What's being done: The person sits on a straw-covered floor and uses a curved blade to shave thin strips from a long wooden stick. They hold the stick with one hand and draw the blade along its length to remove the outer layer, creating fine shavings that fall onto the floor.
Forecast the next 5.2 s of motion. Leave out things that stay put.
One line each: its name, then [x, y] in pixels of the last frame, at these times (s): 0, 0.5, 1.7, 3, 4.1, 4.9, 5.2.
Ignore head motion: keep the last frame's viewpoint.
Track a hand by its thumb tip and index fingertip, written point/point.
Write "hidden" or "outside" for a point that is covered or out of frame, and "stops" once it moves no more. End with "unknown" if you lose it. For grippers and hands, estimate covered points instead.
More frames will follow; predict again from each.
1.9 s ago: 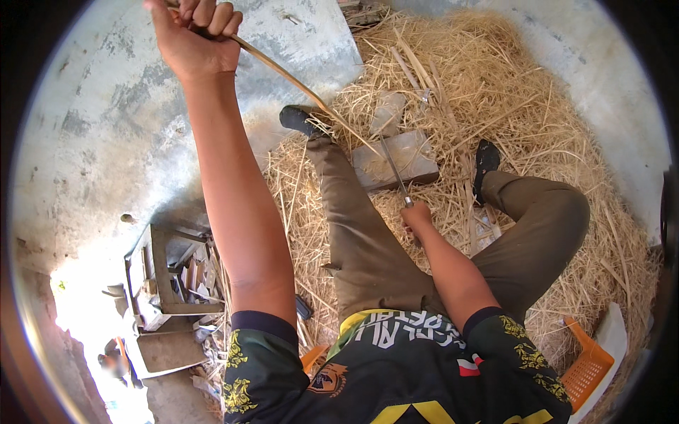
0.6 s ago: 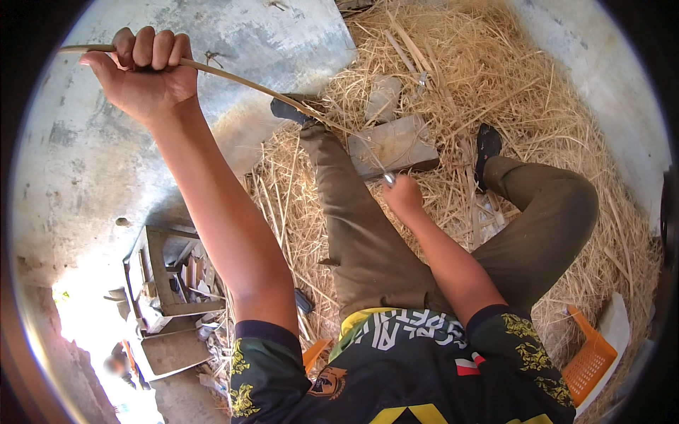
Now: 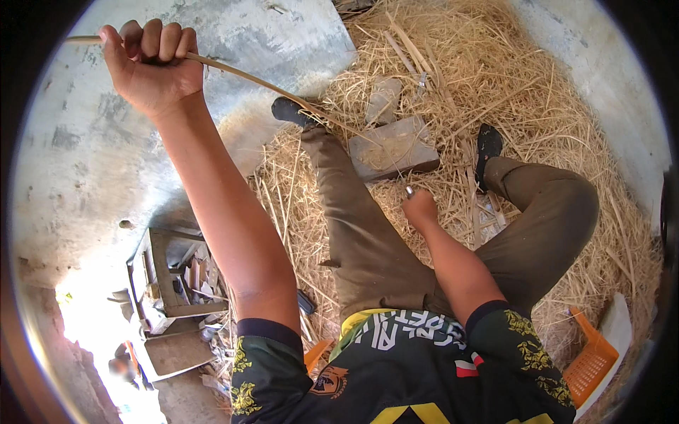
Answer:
long thin wooden stick: [239, 73] [242, 64] [227, 87] [254, 70] [266, 61] [242, 87] [245, 86]
long knife with wooden handle: [401, 177] [402, 180] [379, 149] [340, 117] [356, 119] [356, 134] [325, 120]
left hand: [105, 36]/[133, 56] [116, 17]/[145, 37] [73, 103]/[126, 87] [73, 55]/[130, 49] [115, 10]/[170, 1] [89, 71]/[135, 68] [95, 61]/[142, 54]
right hand: [404, 198]/[408, 201] [403, 202]/[409, 205] [384, 184]/[392, 189] [360, 170]/[369, 178] [369, 168]/[375, 174] [372, 175]/[378, 179] [359, 170]/[366, 174]

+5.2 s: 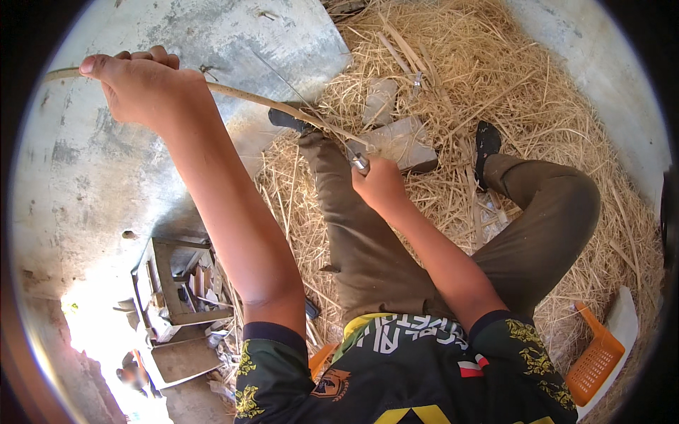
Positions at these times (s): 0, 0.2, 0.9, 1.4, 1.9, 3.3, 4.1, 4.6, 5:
long thin wooden stick: [238, 93] [240, 88] [241, 82] [240, 78] [255, 70] [237, 91] [222, 102] [245, 72] [266, 56]
long knife with wooden handle: [324, 123] [384, 160] [322, 117] [341, 126] [360, 131] [332, 119] [363, 141] [370, 143] [379, 142]
left hand: [90, 75]/[135, 66] [91, 68]/[137, 52] [66, 77]/[127, 68] [64, 87]/[132, 68] unknown
right hand: [359, 172]/[366, 176] [390, 189]/[397, 193] [359, 159]/[369, 162] [366, 170]/[374, 174] [375, 174]/[380, 180] [363, 172]/[372, 174] [380, 178]/[389, 181] [384, 174]/[390, 179] [387, 174]/[394, 178]

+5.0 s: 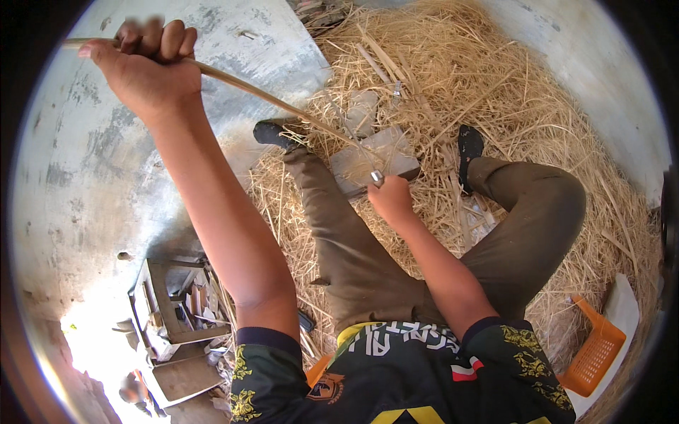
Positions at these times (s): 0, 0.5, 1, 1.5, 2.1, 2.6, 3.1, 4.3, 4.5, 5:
long thin wooden stick: [240, 84] [242, 88] [240, 84] [237, 82] [238, 77] [247, 74] [245, 77] [246, 85] [248, 83] [252, 92]
long knife with wooden handle: [361, 155] [339, 139] [348, 145] [341, 141] [381, 169] stops
left hand: [82, 56]/[141, 46] [71, 73]/[130, 58] [80, 48]/[141, 37] [85, 39]/[139, 37] [87, 49]/[145, 39] [92, 36]/[154, 29] [88, 44]/[148, 35] [87, 58]/[141, 43] [87, 55]/[142, 42] [95, 41]/[134, 48]
right hand: [370, 185]/[378, 189] [365, 182]/[372, 185] [369, 183]/[375, 184] [364, 183]/[371, 186] [384, 200]/[392, 201] [388, 202]/[395, 205] [388, 202]/[401, 174] [374, 213]/[420, 174] [379, 195]/[411, 182] [376, 196]/[386, 204]

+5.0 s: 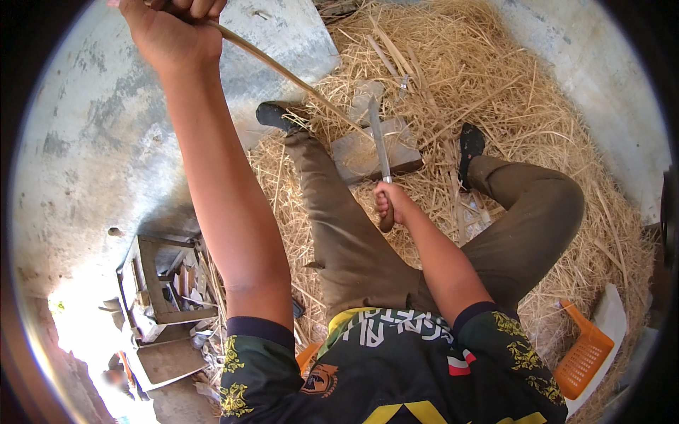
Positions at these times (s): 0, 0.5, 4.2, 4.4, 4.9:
long thin wooden stick: [272, 63] [272, 64] hidden [290, 82] [293, 78]
long knife with wooden handle: [382, 157] [364, 136] [380, 129] [392, 163] [406, 147]
left hand: outside/[161, 5] outside unknown
right hand: [375, 185]/[384, 194] [373, 182]/[382, 190] [382, 176]/[390, 187] [391, 191]/[393, 200] [394, 176]/[398, 189]

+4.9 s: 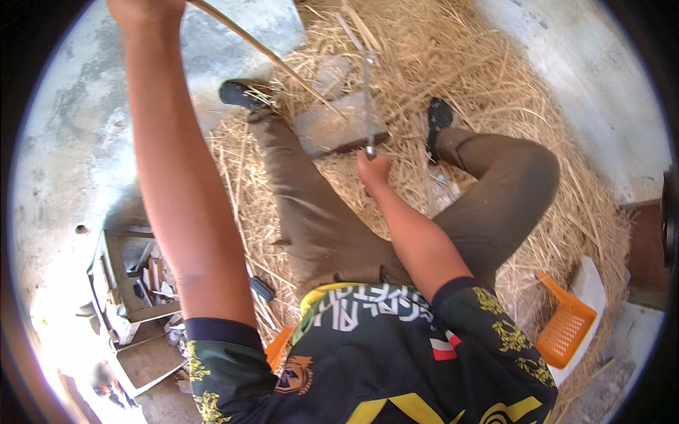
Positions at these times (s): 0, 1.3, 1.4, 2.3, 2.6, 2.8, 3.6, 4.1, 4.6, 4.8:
long thin wooden stick: [253, 41] [234, 31] [229, 26] [238, 23] [241, 20] [235, 18] [234, 23] [240, 20] [236, 21] [230, 21]
long knife with wooden handle: [369, 119] [350, 82] [352, 95] [357, 135] [359, 88] [351, 126] [356, 83] [351, 89] [344, 107] [355, 147]
right hand: [357, 149]/[361, 162] [347, 129]/[354, 143] [351, 146]/[357, 156] [359, 169]/[364, 174] [350, 142]/[354, 155] [356, 156]/[362, 162] [354, 139]/[359, 148] [353, 142]/[358, 151] [351, 151]/[356, 159] [360, 171]/[367, 177]

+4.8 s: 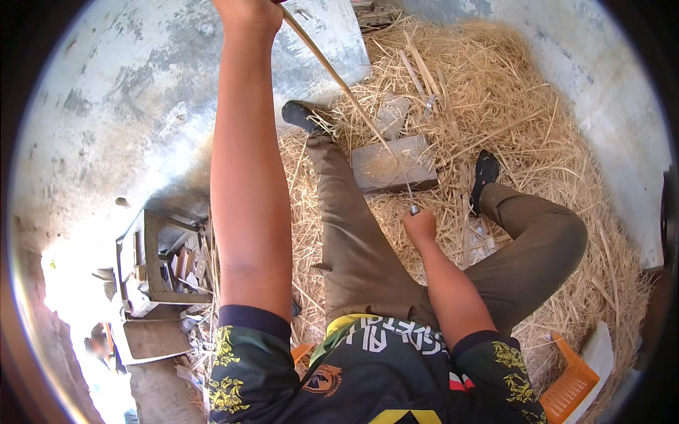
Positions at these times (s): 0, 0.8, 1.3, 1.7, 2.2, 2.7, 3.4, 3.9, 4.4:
long thin wooden stick: [320, 56] [338, 52] [322, 61] [323, 60] [324, 56] [334, 53] [308, 61] [313, 53] [308, 67]
long knife with wooden handle: [408, 189] [411, 188] [406, 171] [410, 183] [405, 174] [417, 175] [414, 169] [412, 185] [404, 183]
right hand: [409, 212]/[414, 220] [410, 210]/[414, 220] [408, 197]/[411, 203] [412, 203]/[417, 214] [408, 199]/[412, 209] [414, 202]/[418, 210] [406, 203]/[409, 212] [410, 208]/[412, 212] [405, 205]/[407, 215]

